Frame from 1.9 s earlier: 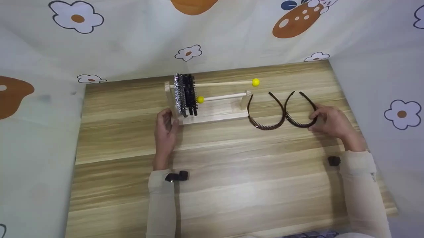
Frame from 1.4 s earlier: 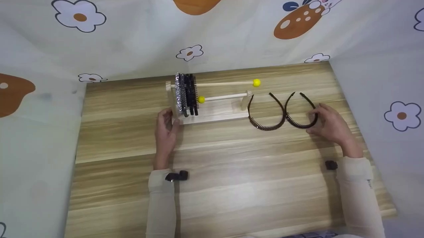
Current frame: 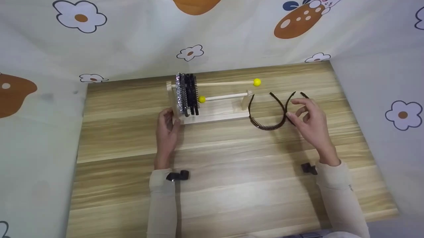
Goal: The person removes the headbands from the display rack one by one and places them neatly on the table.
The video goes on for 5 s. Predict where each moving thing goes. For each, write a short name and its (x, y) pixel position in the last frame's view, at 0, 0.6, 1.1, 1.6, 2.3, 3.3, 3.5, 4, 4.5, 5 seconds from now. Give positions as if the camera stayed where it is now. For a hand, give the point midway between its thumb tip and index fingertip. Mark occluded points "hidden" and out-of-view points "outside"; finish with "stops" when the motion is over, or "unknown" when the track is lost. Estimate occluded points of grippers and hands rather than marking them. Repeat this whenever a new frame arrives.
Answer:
right hand: (287, 109) (267, 108) (253, 103) (242, 99) (217, 101) (199, 101) (196, 102) (191, 103) stops

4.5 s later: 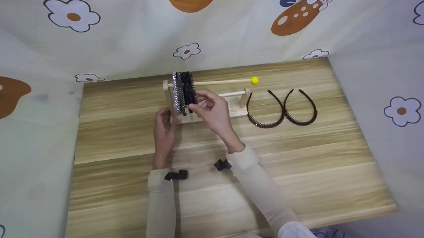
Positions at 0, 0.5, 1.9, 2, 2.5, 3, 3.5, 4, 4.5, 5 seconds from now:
black toothed headband: (191, 91) (192, 90) (201, 86) (202, 86) (208, 85) (212, 83) (216, 82) (220, 82) (227, 79) (237, 76)
right hand: (189, 102) (189, 102) (200, 98) (202, 98) (207, 96) (212, 95) (217, 93) (222, 92) (229, 89) (239, 86)

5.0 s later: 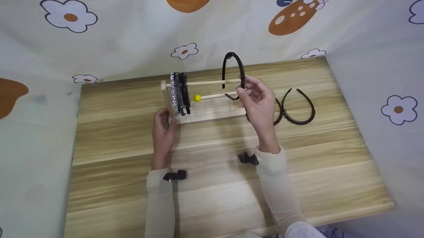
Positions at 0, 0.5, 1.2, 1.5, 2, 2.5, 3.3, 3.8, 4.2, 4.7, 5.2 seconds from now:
black toothed headband: (235, 75) (242, 73) (251, 71) (252, 70) (263, 69) (271, 73) (289, 84) (302, 90) (306, 96) (309, 101) (317, 103)
right hand: (237, 86) (244, 84) (253, 82) (254, 82) (261, 81) (267, 87) (288, 99) (305, 103) (312, 109) (313, 119) (322, 123)

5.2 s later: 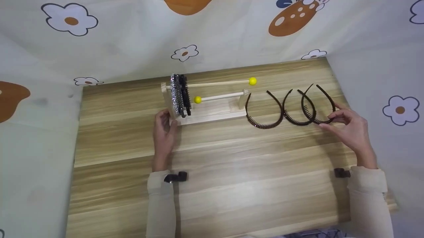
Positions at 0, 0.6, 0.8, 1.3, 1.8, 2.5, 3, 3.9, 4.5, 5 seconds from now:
black toothed headband: (318, 104) (332, 100) (334, 101) (333, 106) stops
right hand: (323, 124) (334, 121) (336, 121) (337, 123) (336, 125) (333, 124) (336, 121) (318, 113) (296, 113) (277, 111)

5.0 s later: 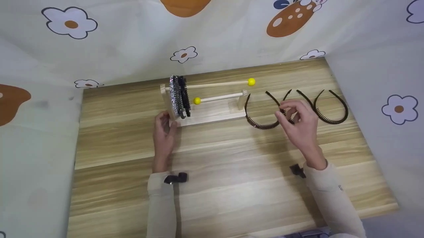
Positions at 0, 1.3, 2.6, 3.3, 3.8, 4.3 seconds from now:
right hand: (276, 111) (224, 111) (185, 104) (183, 108) (185, 109) (189, 106)

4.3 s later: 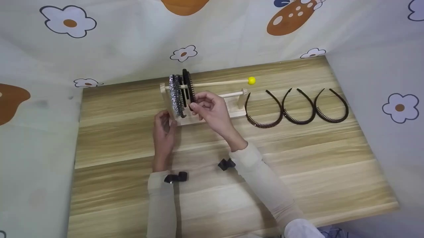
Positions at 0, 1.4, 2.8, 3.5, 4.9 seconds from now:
black toothed headband: (189, 89) (206, 79) (236, 73) (251, 71) (278, 83)
right hand: (188, 105) (208, 98) (237, 93) (251, 91) (278, 100)

